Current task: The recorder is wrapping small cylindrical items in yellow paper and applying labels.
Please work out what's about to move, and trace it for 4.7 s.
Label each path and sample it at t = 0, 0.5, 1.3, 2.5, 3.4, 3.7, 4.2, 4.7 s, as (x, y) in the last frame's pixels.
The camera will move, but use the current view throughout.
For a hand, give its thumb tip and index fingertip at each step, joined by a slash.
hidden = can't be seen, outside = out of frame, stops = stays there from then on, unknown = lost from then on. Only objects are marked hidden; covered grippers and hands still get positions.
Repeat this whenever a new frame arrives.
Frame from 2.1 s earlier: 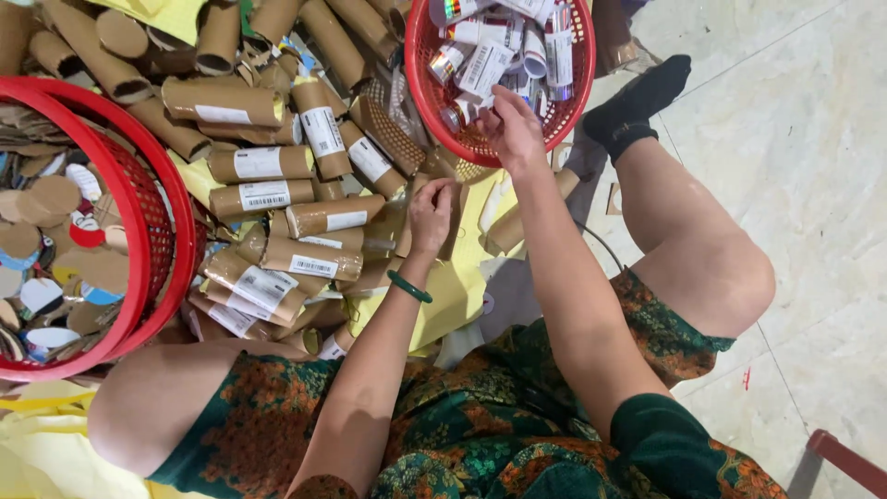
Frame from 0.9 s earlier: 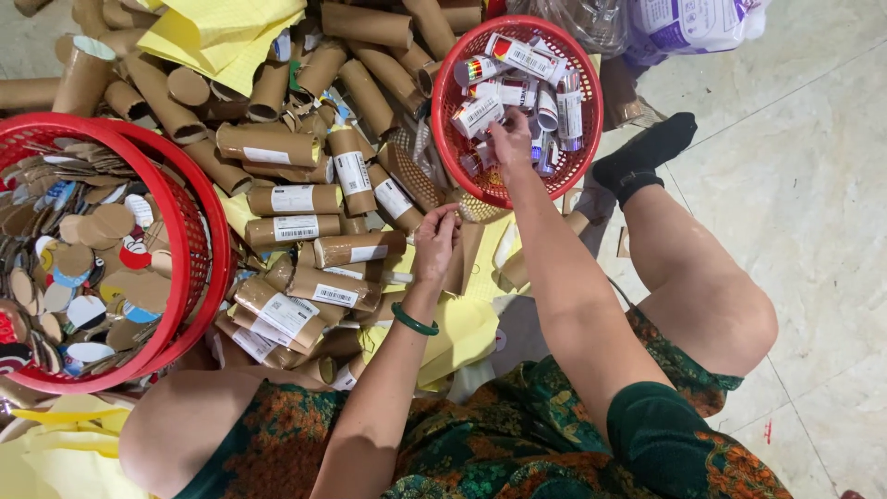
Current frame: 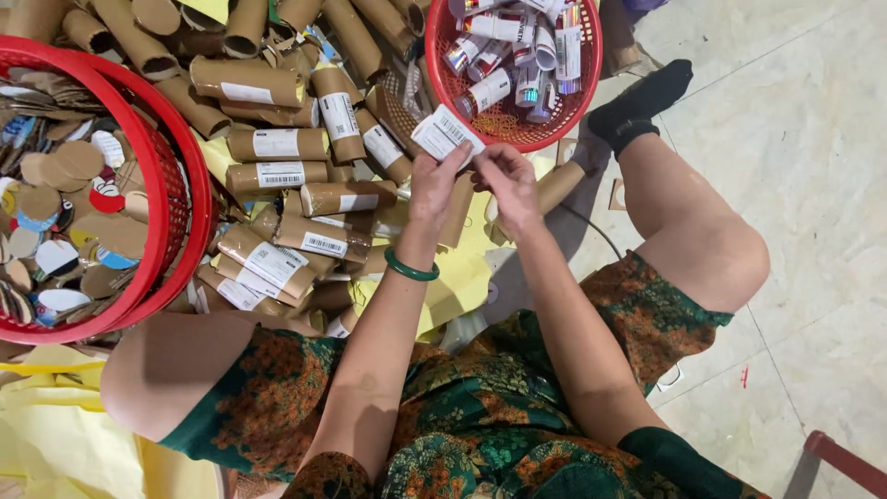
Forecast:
white barcode shipping label: (446, 136) (446, 141) (446, 141) (473, 158) (479, 172) (480, 199) (467, 202) (476, 204)
left hand: (464, 146)/(463, 137) (463, 155)/(464, 144) (463, 155)/(460, 145) (448, 153)/(451, 152) (483, 189)/(482, 188) (442, 185)/(442, 185) (439, 199)/(441, 196) (461, 230)/(462, 200)
right hand: (482, 161)/(481, 157) (484, 165)/(482, 163) (482, 168)/(480, 168) (494, 167)/(496, 167) (509, 162)/(489, 177) (492, 199)/(491, 190) (478, 202)/(476, 196) (485, 208)/(485, 200)

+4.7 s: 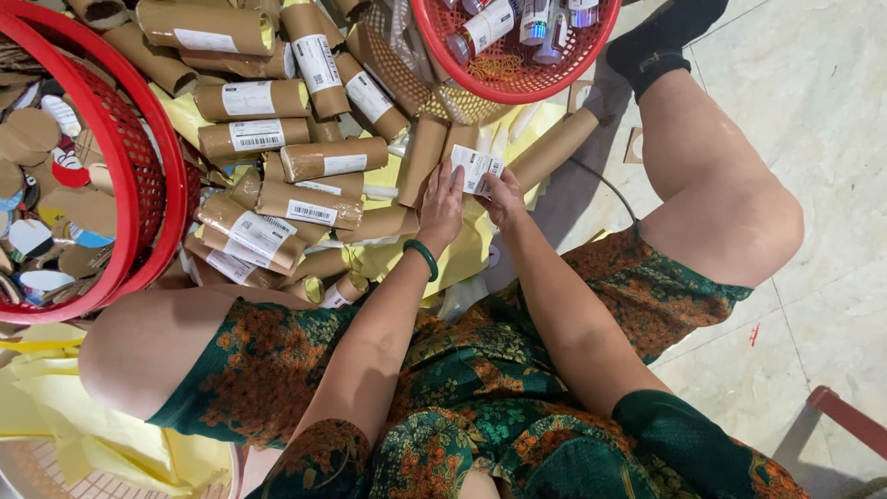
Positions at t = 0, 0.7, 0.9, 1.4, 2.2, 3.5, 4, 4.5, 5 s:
white barcode shipping label: (475, 171) (475, 170) (479, 168) (443, 171) (449, 190) (235, 145) stops
brown cardboard tube: (459, 147) (460, 158) (469, 160) (447, 167) (462, 183) (244, 143) stops
shiny red cylinder: (482, 29) (482, 29) (482, 29) (482, 29) (482, 29) (482, 29) (459, 39) (459, 110) (455, 121)
white barcode shipping label: (489, 24) (489, 24) (489, 24) (489, 24) (489, 24) (489, 24) (475, 69) (461, 116) (456, 128)
left hand: (460, 199)/(460, 167) (464, 208)/(437, 166) (468, 201)/(438, 172) (437, 177)/(451, 175) (478, 187)/(460, 174) (415, 153)/(409, 143) (410, 137)/(405, 124) (477, 149)/(457, 116) (468, 155)/(441, 130)
right hand: (485, 173)/(485, 164) (487, 172)/(487, 166) (483, 171)/(492, 162) (464, 159)/(457, 145) (486, 145)/(483, 149) (475, 71)/(471, 63) (460, 49)/(455, 26) (462, 113)/(480, 66) (481, 105)/(487, 107)

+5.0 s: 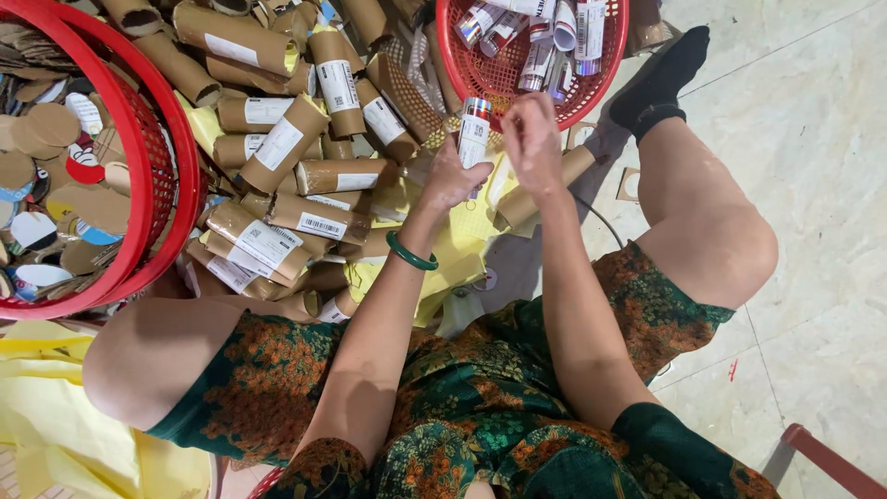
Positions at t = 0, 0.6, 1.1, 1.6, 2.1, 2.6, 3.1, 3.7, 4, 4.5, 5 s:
shiny red cylinder: (474, 133) (488, 152) (484, 144) (480, 139) (451, 127) (451, 173) (451, 177) (452, 181) (449, 182) (440, 183) (462, 161)
white barcode shipping label: (473, 140) (488, 154) (486, 137) (497, 122) (545, 83) stops
yellow paper sheet: (468, 226) (468, 226) (468, 226) (468, 226) (468, 226) (468, 226) (468, 226) (468, 226) (485, 180) (486, 164) (473, 178)
left hand: (487, 163)/(462, 139) (491, 185)/(471, 148) (501, 157)/(499, 138) (502, 153)/(461, 121) (437, 117)/(450, 109) (449, 162)/(450, 159) (448, 169)/(447, 165) (450, 171)/(442, 169) (447, 173)/(440, 171) (440, 176)/(444, 177) (453, 150)/(466, 149)
right hand: (506, 116)/(511, 118) (531, 105)/(538, 103) (491, 141)/(492, 110) (511, 118)/(521, 113) (564, 98)/(566, 89) (486, 167)/(488, 160) (499, 183)/(509, 177) (474, 199)/(483, 197) (480, 198)/(499, 196) (469, 194)/(472, 194) (522, 180)/(518, 168)

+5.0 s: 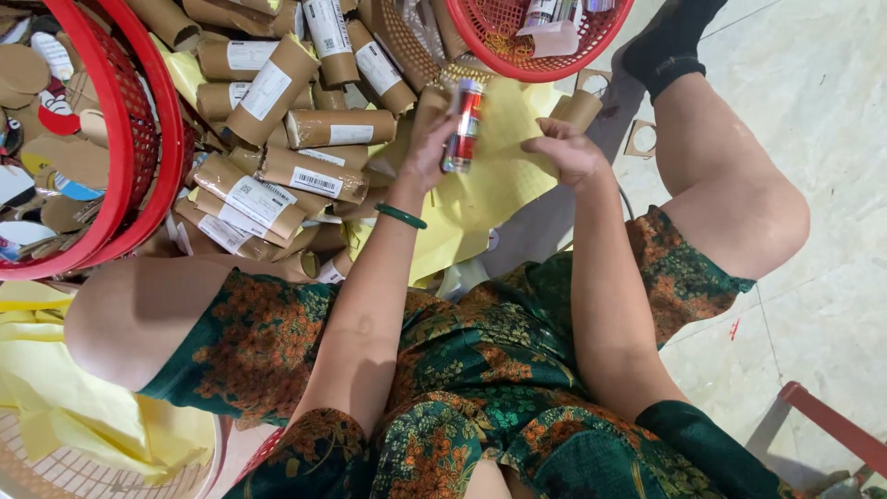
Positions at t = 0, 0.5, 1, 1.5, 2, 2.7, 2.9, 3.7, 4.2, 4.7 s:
shiny red cylinder: (463, 126) (485, 97) (513, 111) (539, 89) hidden hidden hidden hidden hidden hidden
yellow paper sheet: (496, 152) (497, 112) (472, 83) (557, 66) (525, 61) (520, 65) (508, 61) (546, 102) (485, 77) hidden
left hand: (455, 114)/(468, 113) (476, 91)/(483, 72) (497, 111)/(492, 95) (526, 134)/(504, 97) (488, 106)/(463, 96) (497, 106)/(478, 73) (500, 104)/(453, 60) (427, 60)/(418, 33) (491, 104)/(479, 86) (475, 121)/(465, 94)
right hand: (527, 147)/(522, 134) (550, 87)/(512, 68) (549, 84)/(513, 86) (567, 83)/(529, 74) (504, 103)/(505, 100) (505, 103)/(502, 79) (503, 106)/(499, 74) (511, 106)/(520, 61) (487, 111)/(479, 89) (523, 95)/(504, 88)

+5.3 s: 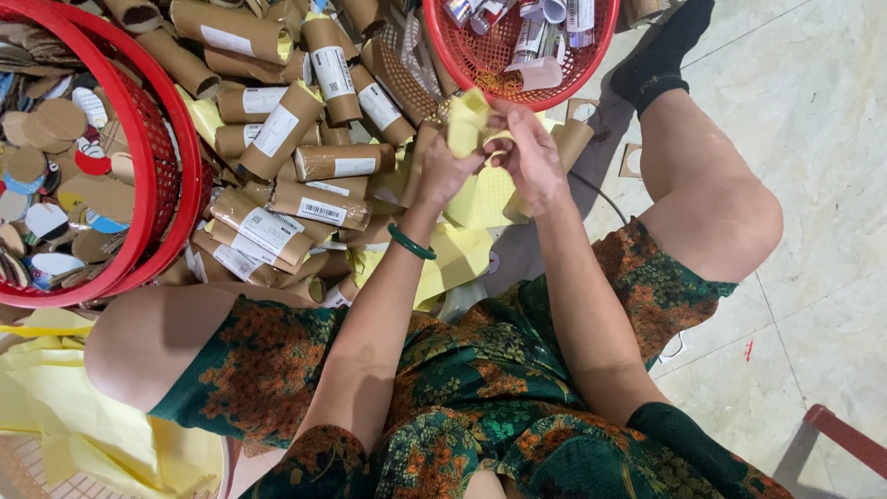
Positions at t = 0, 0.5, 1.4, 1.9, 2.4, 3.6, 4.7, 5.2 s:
white barcode shipping label: (538, 72) (538, 72) (538, 72) (538, 72) (538, 72) (538, 72) (552, 63) (473, 87)
yellow paper sheet: (467, 125) (460, 173) (557, 109) (527, 122) (490, 141) (478, 154) hidden hidden
brown cardboard tube: (416, 164) (416, 164) (452, 142) (458, 150) (462, 149) (478, 154) (451, 187) (451, 187)
left hand: (483, 153)/(463, 126) (442, 120)/(467, 125) (458, 187)/(429, 138) (475, 172)/(451, 137) (485, 163)/(461, 125) (482, 176)/(466, 132) (478, 169)/(447, 118) (476, 99)/(489, 89)
right hand: (503, 120)/(495, 108) (465, 166)/(447, 137) (529, 119)/(535, 111) (505, 135)/(513, 117) (475, 160)/(483, 137) (477, 157)/(485, 143) (557, 65)/(557, 54) (530, 98)/(511, 96)

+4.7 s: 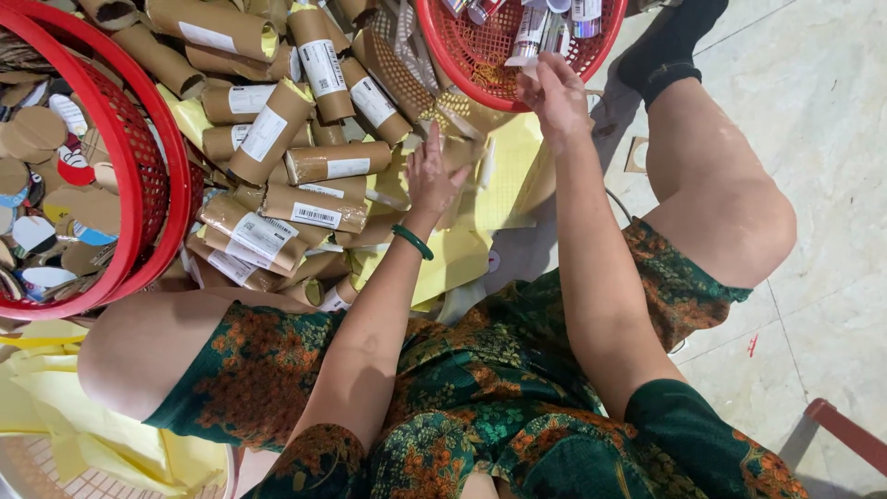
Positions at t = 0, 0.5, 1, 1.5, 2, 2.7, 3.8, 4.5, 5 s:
white barcode shipping label: (534, 65) (455, 96) (441, 104) (435, 110) (463, 137) (443, 149) (460, 161) (468, 157) (465, 156)
brown cardboard tube: (459, 159) (459, 159) (459, 159) (459, 159) (459, 159) (459, 159) (459, 159) (429, 98) (442, 145)
translucent label backing paper: hidden hidden hidden hidden (494, 127) (491, 150) hidden hidden hidden
left hand: (467, 171)/(434, 120) (459, 103)/(473, 92) (446, 94)/(456, 93) (438, 99)/(447, 96) (461, 158)/(460, 149) (415, 143)/(419, 143) (468, 201)/(466, 181) (462, 191)/(441, 149) (469, 167)/(460, 164)
right hand: (543, 63)/(543, 51) (514, 100)/(495, 98) (486, 116)/(486, 116) (480, 120)/(480, 123) (472, 148)/(476, 146) (514, 157)/(521, 155) (480, 171)/(483, 164) (479, 166)/(485, 166) (467, 145)/(467, 139)

